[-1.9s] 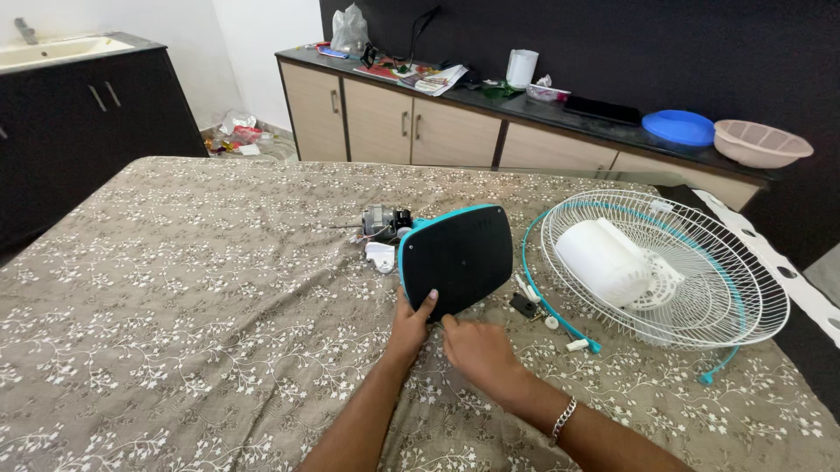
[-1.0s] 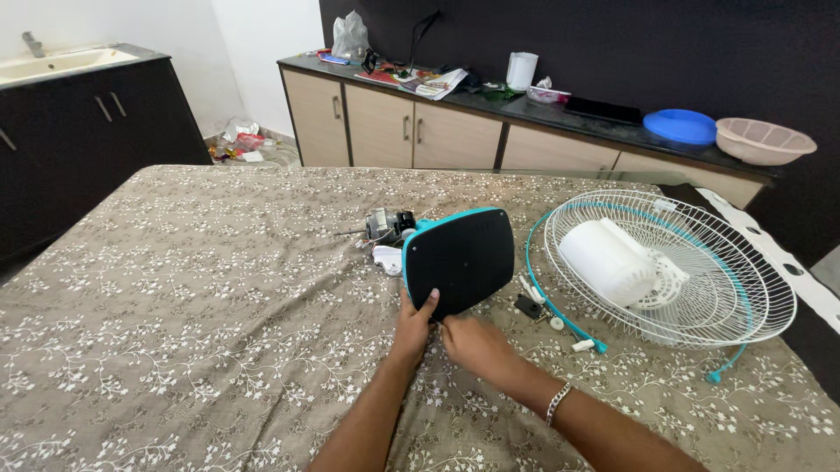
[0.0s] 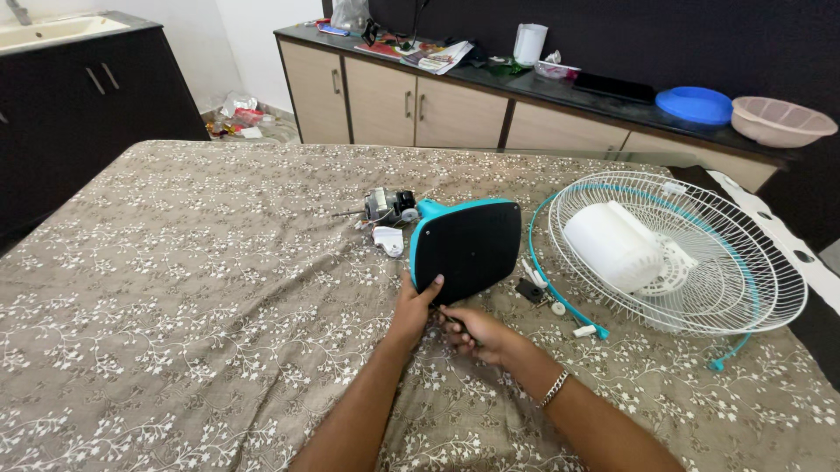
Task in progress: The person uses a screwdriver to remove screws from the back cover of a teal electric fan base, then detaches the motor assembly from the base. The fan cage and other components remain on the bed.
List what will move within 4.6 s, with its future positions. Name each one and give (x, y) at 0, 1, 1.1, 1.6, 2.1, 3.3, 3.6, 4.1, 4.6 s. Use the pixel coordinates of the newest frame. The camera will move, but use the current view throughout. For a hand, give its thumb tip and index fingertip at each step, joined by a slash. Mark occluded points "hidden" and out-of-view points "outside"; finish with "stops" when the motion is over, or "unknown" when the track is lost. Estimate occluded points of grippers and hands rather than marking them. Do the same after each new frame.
teal fan base with black bottom cover: (466, 250) (434, 271) (424, 270) (424, 269) (424, 267) (422, 268) (420, 269) (429, 261) (415, 236)
green-handled screwdriver: (457, 325) (556, 297) (554, 303) (560, 292) hidden (569, 320) (568, 322) (524, 304) (493, 272)
left hand: (439, 277)/(428, 266) (385, 317)/(373, 289) (385, 324)/(369, 295) (389, 329)/(375, 307) (385, 309)/(376, 291) (394, 315)/(379, 291) (395, 311)/(376, 290) (392, 286)/(373, 268) (381, 264)/(374, 261)
right hand: (443, 307)/(453, 324) (544, 300)/(548, 302) (541, 313)/(543, 311) (554, 297)/(552, 293) (516, 302)/(519, 291) (562, 350)/(560, 336) (561, 344)/(559, 339) (503, 314)/(504, 314) (475, 263)/(475, 281)

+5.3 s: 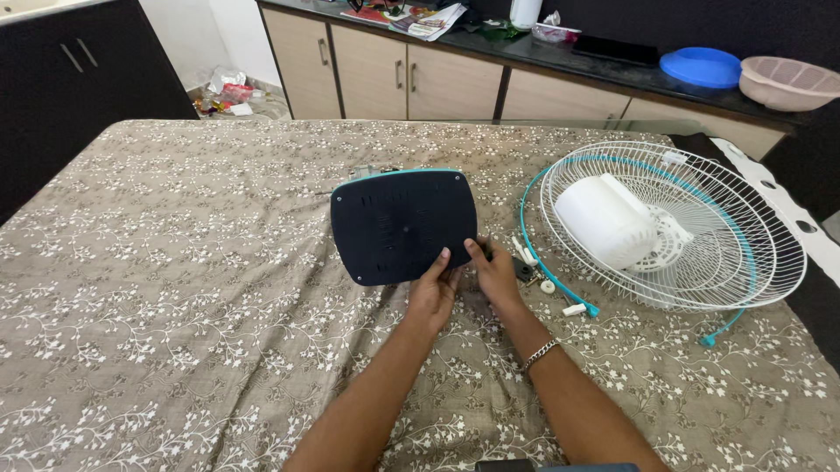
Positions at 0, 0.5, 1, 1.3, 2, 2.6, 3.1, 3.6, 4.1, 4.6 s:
green-handled screwdriver: (486, 249) (496, 263) (491, 265) (490, 265) (490, 267) (506, 243) (520, 247) (500, 259) (495, 266) (489, 268)
right hand: (469, 241)/(467, 250) (476, 261)/(470, 256) (473, 265)/(474, 266) (471, 263)/(474, 264) (469, 266)/(473, 265) (497, 247)/(495, 231) (499, 245)/(487, 242) (483, 264)/(485, 254) (478, 267)/(480, 258) (473, 276)/(475, 262)

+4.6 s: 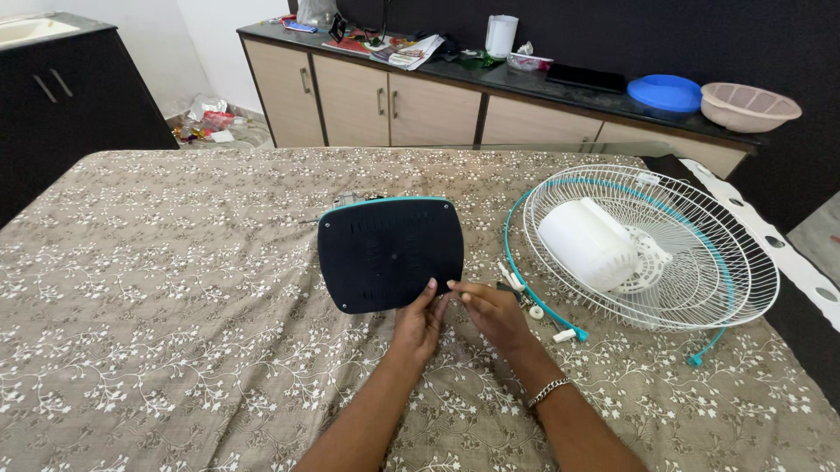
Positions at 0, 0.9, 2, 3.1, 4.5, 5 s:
teal fan base with black bottom cover: (391, 254) (391, 255) (391, 256) (410, 253) (394, 254) (397, 253)
green-handled screwdriver: (478, 294) (473, 297) (468, 298) (490, 272) (486, 299) (486, 303)
right hand: (461, 301)/(463, 289) (460, 310)/(455, 300) (453, 305)/(451, 298) (485, 279)/(490, 271) (472, 298)/(482, 287) (477, 302)/(477, 285)

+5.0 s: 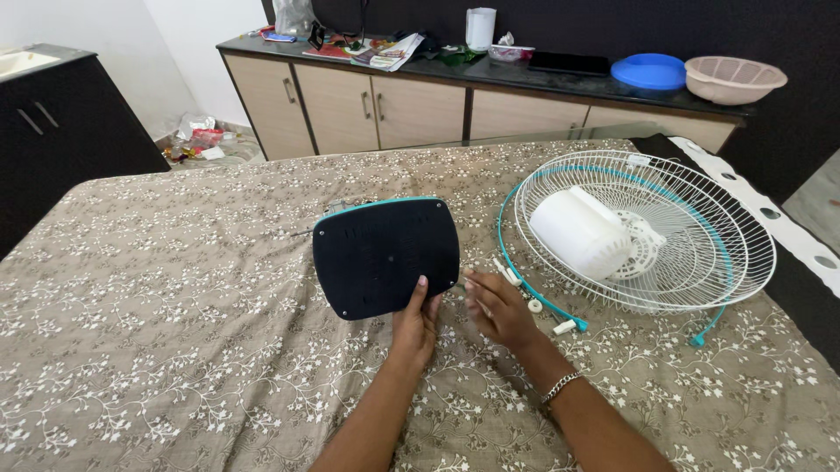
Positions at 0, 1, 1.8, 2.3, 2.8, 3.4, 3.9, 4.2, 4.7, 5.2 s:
right hand: (469, 300)/(467, 282) (466, 303)/(463, 288) (466, 307)/(458, 303) (473, 302)/(466, 291) (463, 311)/(456, 297) (462, 314)/(454, 306) (464, 310)/(458, 294) (467, 305)/(463, 300) stops

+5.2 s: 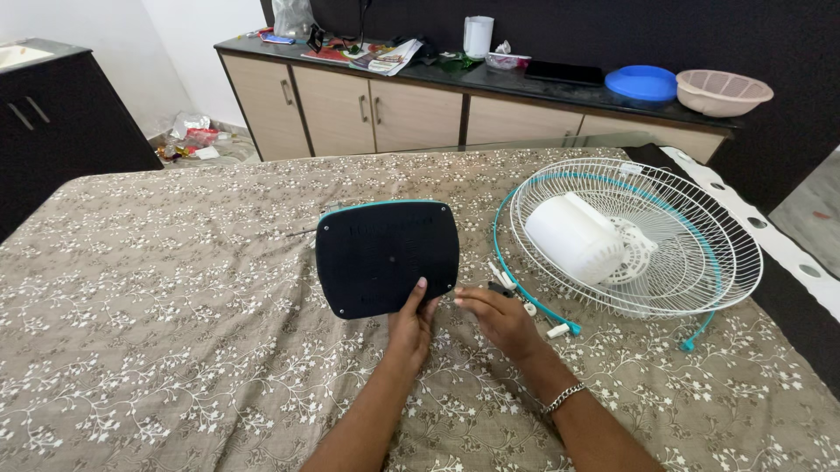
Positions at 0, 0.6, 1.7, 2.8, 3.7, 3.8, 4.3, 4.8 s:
green-handled screwdriver: (467, 298) (468, 298) (479, 285) (481, 289) (464, 296) stops
right hand: (463, 308)/(460, 300) (463, 309)/(458, 303) (479, 291)/(482, 273) (476, 293)/(479, 276) (464, 308)/(460, 304) (460, 308)/(459, 304) (462, 317)/(456, 305) (464, 310)/(460, 298)

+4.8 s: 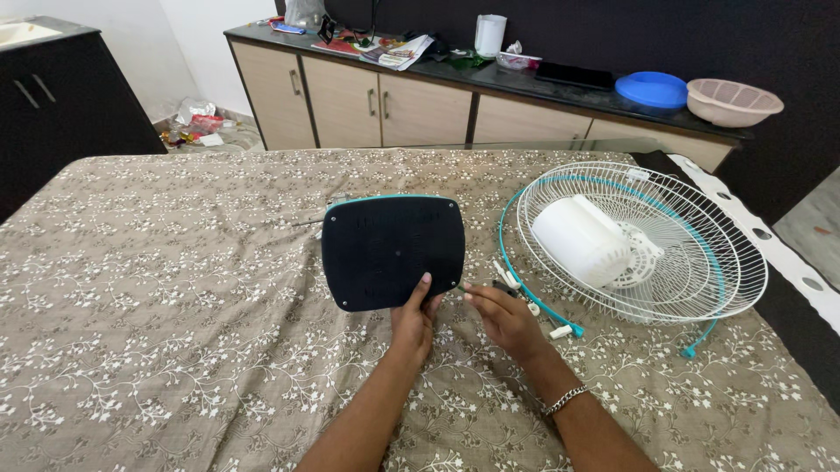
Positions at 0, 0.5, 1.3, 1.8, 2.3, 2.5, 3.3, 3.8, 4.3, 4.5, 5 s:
teal fan base with black bottom cover: (394, 253) (396, 249) (393, 255) (384, 264) (417, 270) (405, 270) (394, 287) (308, 314) (273, 331) (271, 329) (259, 325)
green-handled screwdriver: (471, 292) (471, 293) (510, 259) (502, 284) (480, 301) (482, 301) (482, 296) (474, 298) (411, 249) (400, 242) (487, 306)
left hand: (427, 278)/(418, 273) (428, 277)/(414, 273) (429, 280)/(424, 277) (425, 283)/(459, 290) (461, 296)/(463, 312) (451, 291)/(439, 303) (343, 262)/(340, 263) (221, 281)/(235, 279) (182, 285)/(195, 280) (181, 285)/(194, 281) (152, 281)/(151, 274)
right hand: (472, 306)/(470, 294) (469, 307)/(470, 303) (508, 273)/(513, 255) (493, 283)/(486, 269) (479, 307)/(477, 293) (475, 307)/(479, 298) (474, 295)/(474, 288) (460, 291)/(463, 287) (404, 256)/(402, 244) (387, 249)/(388, 238) (476, 325)/(487, 292)

